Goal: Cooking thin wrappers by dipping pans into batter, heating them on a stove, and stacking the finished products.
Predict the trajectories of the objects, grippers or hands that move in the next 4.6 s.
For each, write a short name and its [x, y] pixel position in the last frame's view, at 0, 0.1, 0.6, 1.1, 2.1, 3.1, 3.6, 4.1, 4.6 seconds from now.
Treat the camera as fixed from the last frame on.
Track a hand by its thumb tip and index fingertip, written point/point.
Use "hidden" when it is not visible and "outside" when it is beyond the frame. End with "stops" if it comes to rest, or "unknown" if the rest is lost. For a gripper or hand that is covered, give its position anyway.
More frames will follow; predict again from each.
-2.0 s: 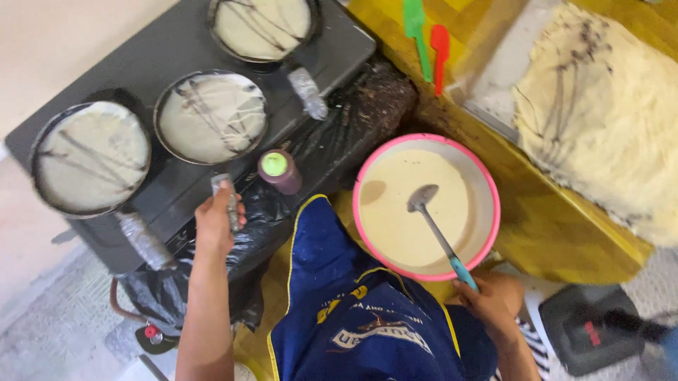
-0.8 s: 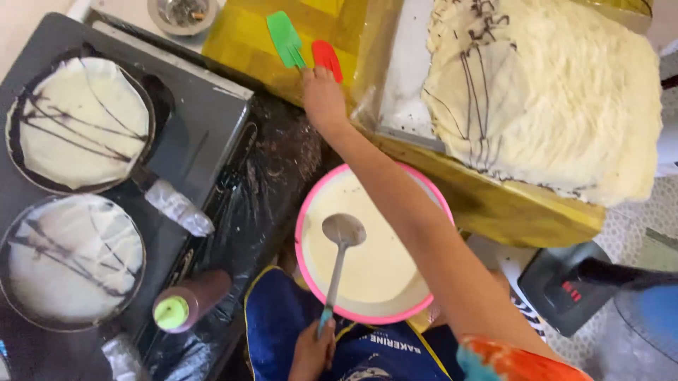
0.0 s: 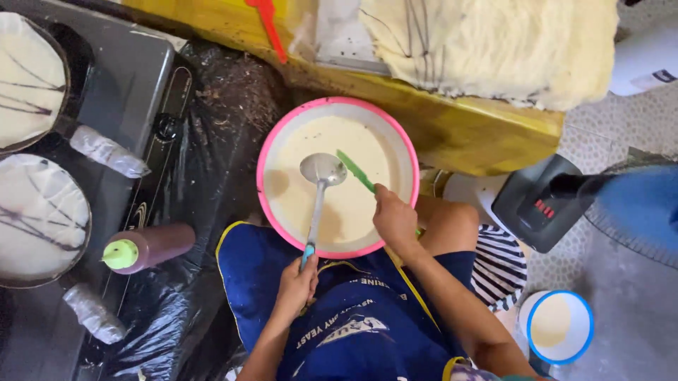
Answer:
metal ladle with green and blue handle: [316, 214] [318, 219] [308, 222] [303, 219] [312, 225] [305, 224] [313, 222] [314, 237] [319, 237]
green spatula: [360, 175] [370, 177] [363, 187] [369, 186] [383, 172] [408, 187] [351, 159] [428, 183] [444, 188]
left hand: [315, 256]/[314, 276] [317, 259]/[315, 278] [306, 263]/[302, 281] [303, 261]/[301, 283] [297, 255]/[282, 270] [291, 245]/[274, 250] [309, 241]/[308, 243] [318, 252]/[318, 244] [321, 254]/[320, 250]
right hand: [384, 204]/[376, 186] [386, 205]/[382, 189] [386, 210]/[377, 200] [387, 210]/[384, 199] [399, 194]/[396, 181] [427, 197]/[427, 184] [384, 178]/[377, 166] [453, 189]/[449, 184] [485, 196]/[458, 181]

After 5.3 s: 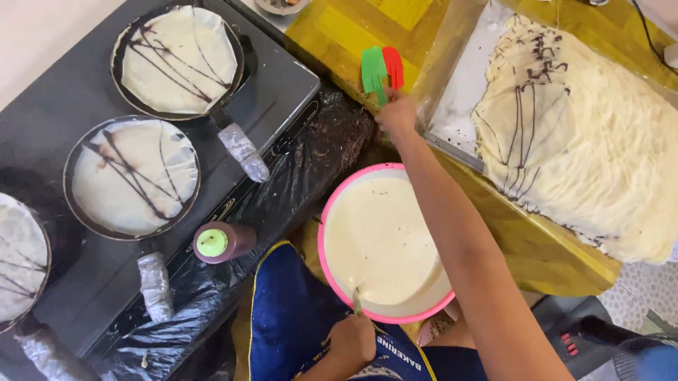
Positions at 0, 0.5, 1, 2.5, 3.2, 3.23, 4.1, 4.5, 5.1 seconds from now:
small black frying pan with wrapped handle: [178, 60] [178, 60] [184, 52] [530, 130] [208, 156] [181, 175] [367, 231] [419, 256] [192, 188]
small black frying pan with wrapped handle: [132, 177] [132, 177] [134, 169] [175, 61] stops
metal ladle with green and blue handle: [357, 301] [360, 304] [363, 317] stops
green spatula: [376, 80] [376, 59] [380, 72] stops
chocolate squeeze bottle with green cap: [224, 241] [224, 241] [224, 241] [224, 241] hidden hidden [429, 322] [476, 331] [341, 220]
left hand: [360, 326]/[359, 317] [377, 339]/[368, 302] [177, 270]/[177, 276] [163, 206]/[118, 205] [323, 328]/[308, 286] [306, 339]/[293, 292] [335, 334]/[329, 334] [378, 344]/[366, 350] [234, 339]/[229, 356]
right hand: [391, 112]/[389, 91] [381, 97]/[387, 73] [219, 118]/[215, 137] [558, 228]/[578, 199] [317, 302]/[301, 312] [299, 318]/[285, 327] [408, 343]/[419, 284] [476, 348]/[487, 314] [322, 236]/[346, 194]

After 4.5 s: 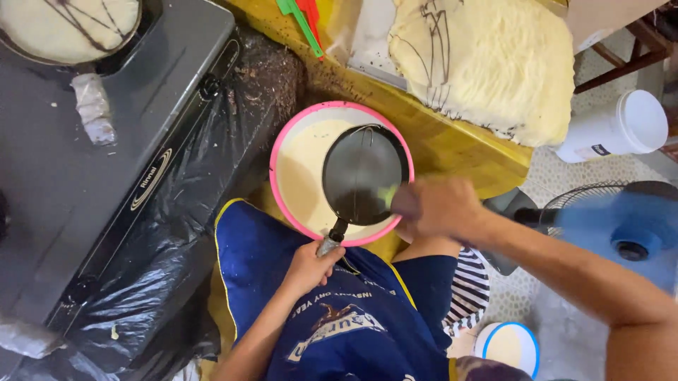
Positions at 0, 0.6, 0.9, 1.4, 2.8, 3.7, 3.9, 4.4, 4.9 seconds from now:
small black frying pan with wrapped handle: [366, 175] [120, 143] [58, 160] [269, 115] [280, 138] [288, 154] [306, 148] [326, 147] [307, 141]
metal ladle with green and blue handle: [326, 240] [326, 240] [326, 240] [326, 240] [326, 240] [389, 187] [414, 180] [393, 170] [397, 137]
chocolate squeeze bottle with green cap: [415, 204] [279, 132] [182, 153] [178, 160] stops
left hand: [341, 250]/[332, 260] [199, 265]/[198, 281] [148, 288]/[149, 305] [278, 230]/[270, 241] [281, 230]/[279, 246] [275, 232]/[264, 253] [283, 215]/[259, 230] [302, 197]/[295, 217] [294, 211]/[303, 229]
right hand: [417, 215]/[422, 190] [264, 151]/[280, 110] [168, 186]/[180, 130] [271, 65]/[273, 86] [423, 252]/[419, 243] [415, 201]/[412, 200] [451, 201]/[452, 189] [445, 206]/[438, 186] [443, 179]/[439, 160]

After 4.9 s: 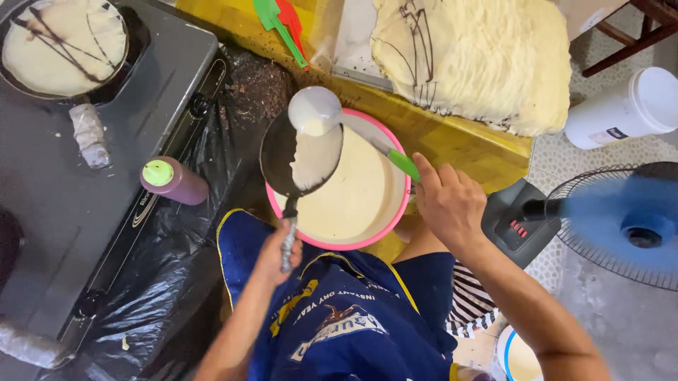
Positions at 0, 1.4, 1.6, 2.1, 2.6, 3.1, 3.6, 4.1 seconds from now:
small black frying pan with wrapped handle: [302, 151] [364, 163] [364, 165] [341, 170] [328, 163] [326, 157] [275, 146] outside
small black frying pan with wrapped handle: outside outside outside outside outside outside outside [96, 98]
metal ladle with green and blue handle: [373, 141] [395, 151] [408, 144] [417, 149] [392, 221] [379, 230] [391, 235] [391, 235]
left hand: [289, 220]/[299, 237] [325, 233]/[324, 247] [323, 232]/[323, 248] [307, 233]/[298, 247] [285, 225]/[268, 235] [272, 226]/[276, 236] [280, 233]/[285, 250] [19, 307]/[53, 304]
right hand: [425, 178]/[418, 159] [438, 199]/[441, 175] [448, 197]/[454, 172] [457, 204]/[462, 182] [417, 237]/[407, 226] [386, 242]/[392, 218] outside [109, 231]/[133, 257]

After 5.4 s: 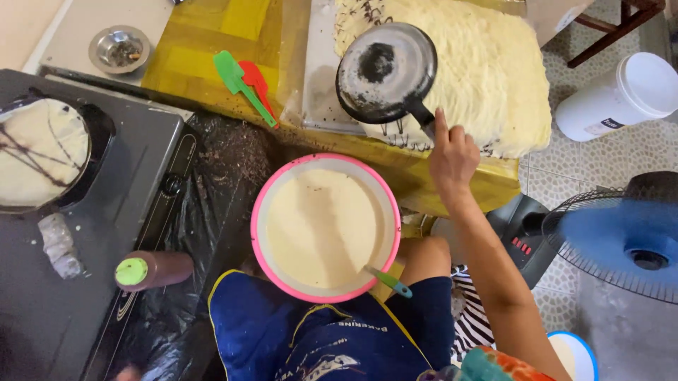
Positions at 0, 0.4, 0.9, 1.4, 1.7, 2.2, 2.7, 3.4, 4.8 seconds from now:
small black frying pan with wrapped handle: [386, 73] [197, 128] [61, 338] [247, 246] [335, 231] [288, 217] outside [298, 223] [286, 191]
metal ladle with green and blue handle: [386, 279] [386, 279] [386, 279] [386, 279] [386, 279] [386, 279] [386, 279] [371, 256] [341, 260]
chocolate squeeze bottle with green cap: [155, 270] [155, 270] [159, 271] [298, 293] [346, 257] [352, 258] [146, 296] [154, 294] [154, 294]
left hand: [175, 342]/[170, 337] [282, 293]/[266, 258] outside [240, 376]/outside [306, 337]/[307, 349] [266, 341]/[271, 361] outside [279, 320]/[270, 340] [295, 289]/[306, 301]
right hand: [448, 144]/[439, 110] [285, 242]/[282, 258] [155, 314]/[168, 240] [272, 321]/[276, 269] [345, 285]/[343, 244] [318, 275]/[331, 218] [141, 334]/[146, 270] [401, 251]/[402, 254] [416, 258]/[395, 244]

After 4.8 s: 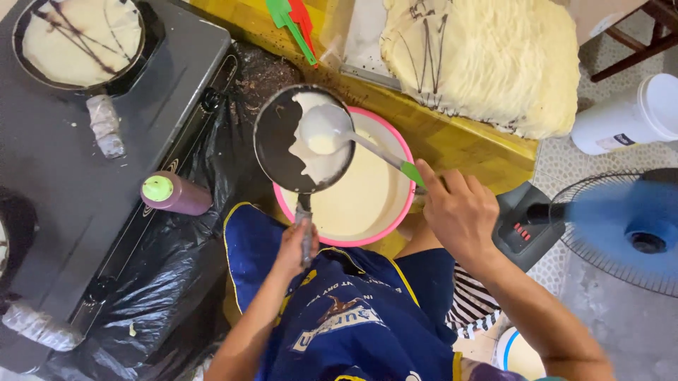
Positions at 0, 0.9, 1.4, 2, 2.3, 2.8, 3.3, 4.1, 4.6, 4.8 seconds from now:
small black frying pan with wrapped handle: [79, 39] [79, 39] [79, 39] [79, 39] [79, 39] [79, 39] [79, 39] outside [477, 52] [444, 56]
small black frying pan with wrapped handle: [304, 139] [359, 167] [373, 167] [344, 165] [339, 171] [331, 159] [309, 148] [80, 31] [112, 28] [112, 28]
metal ladle with green and blue handle: [379, 151] [407, 159] [411, 155] [397, 215] [386, 222] hidden hidden [398, 228] stops
left hand: [307, 217]/[315, 231] [324, 229]/[318, 243] [334, 236]/[331, 251] [287, 231]/[268, 236] [293, 227]/[280, 234] [290, 225]/[278, 220] [293, 226]/[284, 233] [155, 85]/[178, 99] [209, 151]/[262, 146] [268, 194]/[313, 203]
right hand: [438, 182]/[421, 166] [440, 200]/[438, 177] [454, 201]/[449, 179] [424, 231]/[415, 229] [403, 233]/[398, 230] [354, 193]/[355, 179] [118, 116]/[138, 125] [366, 116]/[341, 103] [460, 158]/[461, 151] [473, 135]/[486, 107]

